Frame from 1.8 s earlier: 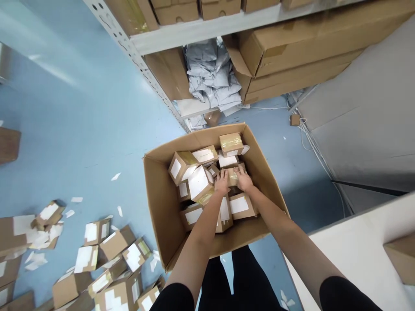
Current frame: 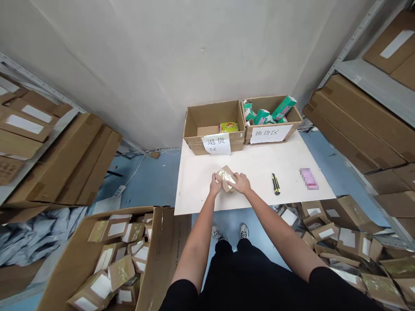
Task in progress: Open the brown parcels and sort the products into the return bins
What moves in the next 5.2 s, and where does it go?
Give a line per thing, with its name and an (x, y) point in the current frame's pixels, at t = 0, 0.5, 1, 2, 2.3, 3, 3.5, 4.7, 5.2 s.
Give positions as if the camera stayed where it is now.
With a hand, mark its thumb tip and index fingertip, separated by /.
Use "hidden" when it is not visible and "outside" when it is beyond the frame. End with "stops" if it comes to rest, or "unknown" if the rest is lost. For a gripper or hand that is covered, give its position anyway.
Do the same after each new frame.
small taped brown parcel: (226, 178) (231, 168) (230, 169) (235, 172) (236, 172) (238, 172) (239, 178) (240, 176) (241, 175)
black and yellow utility knife: (276, 184) (276, 184) (276, 184) (235, 165) (237, 169) (256, 180) (255, 167) (264, 185) (249, 159)
left hand: (223, 180)/(216, 172) (228, 178)/(228, 168) (228, 178)/(226, 162) (237, 184)/(232, 167) (237, 183)/(233, 167) (239, 181)/(234, 167) (244, 183)/(239, 174) (244, 177)/(241, 170) (235, 184)/(236, 176)
right hand: (229, 183)/(233, 174) (238, 178)/(237, 165) (258, 180)/(257, 169) (237, 170)/(232, 162) (238, 173)/(234, 165) (256, 187)/(255, 179) (251, 170)/(255, 166) (259, 179)/(261, 185) (244, 161)/(248, 162)

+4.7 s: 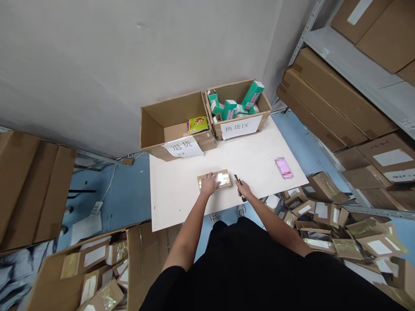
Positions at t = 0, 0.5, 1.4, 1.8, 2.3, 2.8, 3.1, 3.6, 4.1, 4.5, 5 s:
small taped brown parcel: (215, 181) (216, 179) (214, 183) (214, 183) (216, 185) (199, 189) (184, 191) (184, 189) (186, 189) (189, 187) (196, 186)
black and yellow utility knife: (239, 187) (222, 161) (238, 183) (245, 189) (225, 169) (214, 188) (190, 191) (185, 185) (180, 183) (192, 186) (211, 183)
left hand: (218, 182)/(216, 173) (210, 191)/(211, 181) (224, 189)/(218, 179) (225, 188)/(218, 179) (219, 193)/(212, 185) (197, 199)/(194, 189) (179, 204)/(177, 194) (187, 199)/(182, 183) (191, 197)/(185, 185) (190, 195)/(185, 184) (198, 193)/(191, 185)
right hand: (234, 181)/(236, 187) (217, 164)/(222, 164) (232, 177)/(236, 185) (238, 184)/(242, 191) (222, 172)/(225, 173) (214, 179)/(215, 184) (190, 185)/(190, 186) (185, 183)/(188, 183) (181, 184)/(183, 182) (191, 191)/(194, 187) (208, 186)/(215, 184)

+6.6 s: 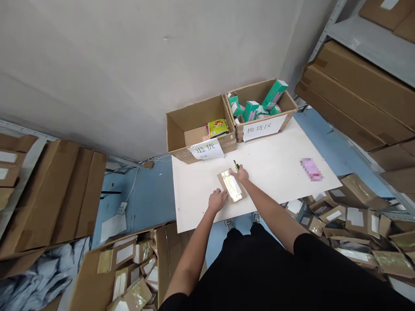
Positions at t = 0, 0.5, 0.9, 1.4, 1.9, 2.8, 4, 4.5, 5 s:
small taped brown parcel: (231, 186) (230, 184) (231, 178) (231, 178) (234, 181) (227, 183) (224, 183) (223, 186) (213, 188)
black and yellow utility knife: (237, 166) (240, 169) (257, 182) (258, 186) (261, 183) (265, 178) stops
green and white product carton: hidden hidden hidden hidden hidden hidden (220, 185) (217, 186) (206, 184)
left hand: (225, 195)/(225, 188) (235, 194)/(229, 180) (239, 186)/(229, 175) (237, 183)/(228, 175) (232, 185)/(222, 180) (226, 194)/(228, 190) (223, 201)/(224, 201) (218, 204)/(220, 202) unknown
right hand: (230, 172)/(238, 169) (234, 176)/(241, 171) (251, 174)/(253, 181) (251, 180)/(254, 185) unknown

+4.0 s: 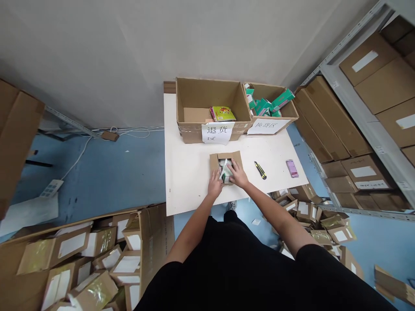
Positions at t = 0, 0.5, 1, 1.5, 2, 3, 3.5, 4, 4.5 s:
small taped brown parcel: (226, 168) (223, 171) (214, 172) (204, 173) stops
green and white product carton: (225, 169) (222, 169) (222, 163) (241, 165) (244, 164) (242, 163) (241, 163) (245, 162) (259, 165)
pale green bottle: hidden hidden hidden hidden hidden hidden (240, 162) (268, 144) (272, 138)
right hand: (231, 177)/(226, 164) (223, 175)/(221, 163) (227, 168)/(222, 154) (242, 168)/(241, 158) unknown

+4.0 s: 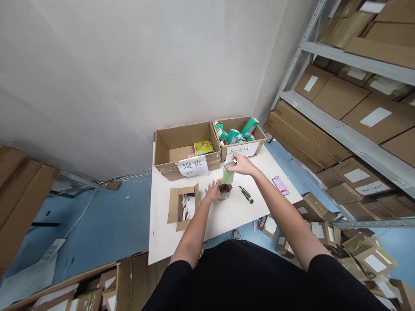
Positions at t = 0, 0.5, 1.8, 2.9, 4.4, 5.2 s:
green and white product carton: (224, 190) (226, 193) (226, 193) (222, 191) (231, 166) (243, 133)
pale green bottle: (228, 172) (221, 167) (224, 165) (223, 191) hidden hidden
left hand: (226, 199)/(219, 181) (229, 163)/(218, 144) (226, 160)/(215, 140) (220, 191)/(218, 185) (230, 166)/(226, 160) (222, 147)/(219, 137)
right hand: (227, 170)/(231, 163) (224, 167)/(222, 153) (221, 179)/(230, 155) (227, 187)/(228, 189) (235, 165)/(236, 162) (227, 147)/(227, 140)

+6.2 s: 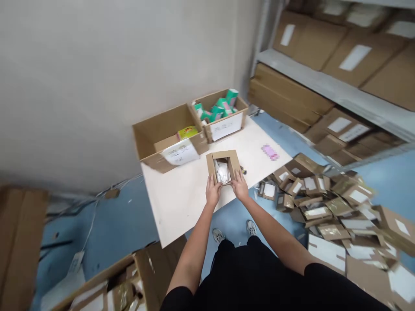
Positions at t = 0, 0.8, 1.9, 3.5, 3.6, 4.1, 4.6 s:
brown parcel with large white label: hidden hidden hidden (114, 310) (122, 289) (131, 279) (131, 279)
left hand: (222, 187)/(224, 186) (373, 192)/(391, 188) outside outside (138, 295)/(124, 295) outside (174, 306)/outside
right hand: (232, 185)/(229, 185) (387, 214)/(404, 211) (135, 296)/(117, 293) (124, 305)/outside (134, 280)/(125, 285) (140, 302)/(131, 308) (172, 293)/(157, 309)

